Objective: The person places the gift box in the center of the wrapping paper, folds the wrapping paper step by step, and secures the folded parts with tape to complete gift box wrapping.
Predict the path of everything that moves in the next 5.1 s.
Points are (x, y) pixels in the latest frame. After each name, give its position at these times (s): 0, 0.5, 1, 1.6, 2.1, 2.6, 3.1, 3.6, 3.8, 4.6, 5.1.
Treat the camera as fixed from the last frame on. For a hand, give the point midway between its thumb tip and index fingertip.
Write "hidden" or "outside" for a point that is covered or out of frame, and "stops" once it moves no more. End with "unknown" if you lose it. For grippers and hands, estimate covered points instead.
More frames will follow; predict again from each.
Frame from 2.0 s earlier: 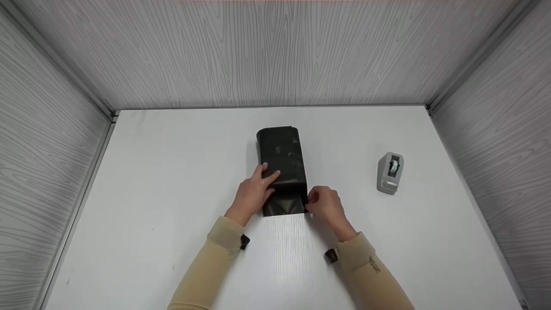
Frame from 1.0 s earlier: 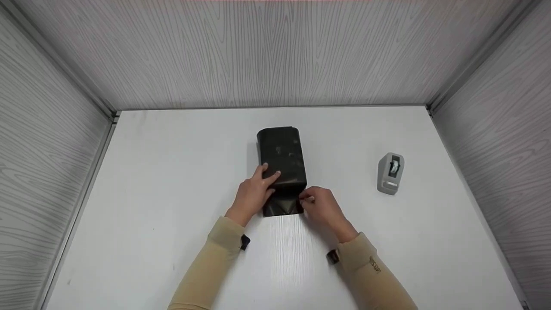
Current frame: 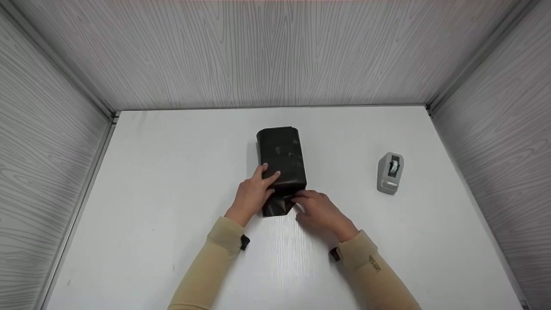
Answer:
right hand: (291, 203) (292, 203) (292, 205) (283, 222) (293, 203) (292, 205) (292, 207) (285, 220) (284, 225) (285, 229) (296, 193)

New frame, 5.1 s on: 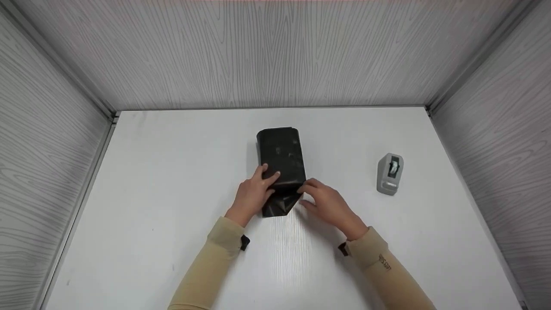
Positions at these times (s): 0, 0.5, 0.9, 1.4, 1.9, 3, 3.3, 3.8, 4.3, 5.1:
left hand: (274, 176) (273, 177) (273, 177) (273, 177) (273, 178) (257, 181) (257, 184) (257, 190) (256, 194) (256, 189)
right hand: (295, 194) (289, 179) (290, 178) (288, 176) stops

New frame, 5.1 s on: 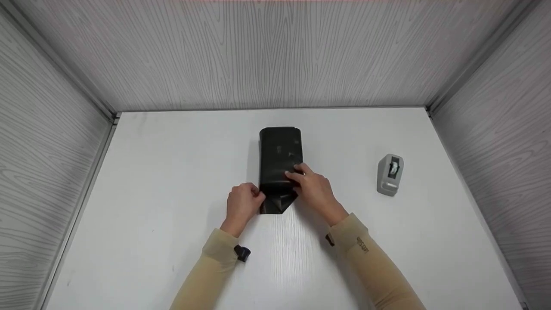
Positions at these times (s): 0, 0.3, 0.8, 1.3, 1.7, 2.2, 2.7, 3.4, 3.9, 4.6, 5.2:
left hand: (257, 190) (256, 191) (255, 191) (255, 200) (257, 191) (256, 187) (255, 200) (256, 187) (255, 190) (264, 198) (268, 200)

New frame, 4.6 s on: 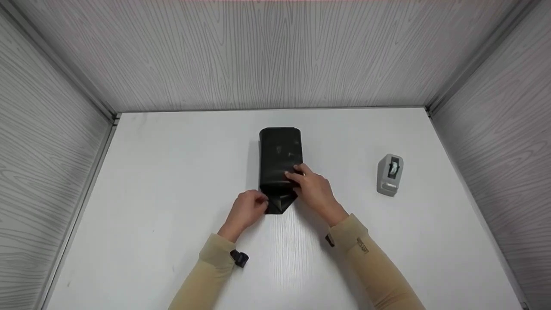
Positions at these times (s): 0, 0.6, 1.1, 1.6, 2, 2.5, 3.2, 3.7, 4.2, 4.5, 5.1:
left hand: (264, 198) (268, 201) (270, 200) (267, 203) (268, 202) (268, 204) (274, 216) (271, 209) (272, 211) (276, 218) (275, 221)

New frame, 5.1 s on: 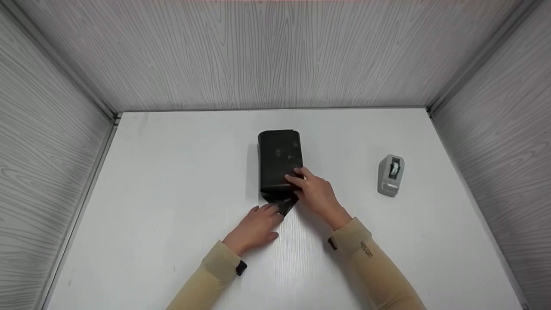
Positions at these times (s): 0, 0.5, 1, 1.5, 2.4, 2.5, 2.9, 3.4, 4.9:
left hand: (276, 221) (278, 220) (278, 216) (282, 210) (282, 206) (283, 207) (282, 206) (278, 193) (281, 184)

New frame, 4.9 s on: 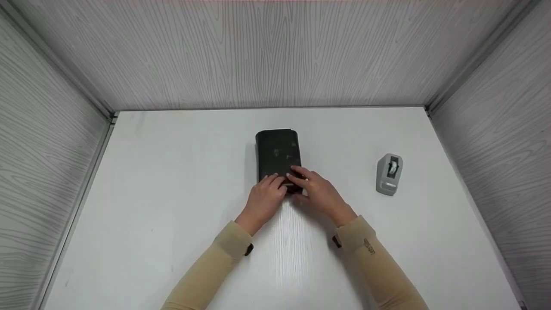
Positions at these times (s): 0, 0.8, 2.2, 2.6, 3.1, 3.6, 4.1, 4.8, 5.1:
right hand: (287, 182) (283, 180) (286, 182) (286, 183) (286, 182) (290, 178) (329, 171) (395, 171) (390, 175)

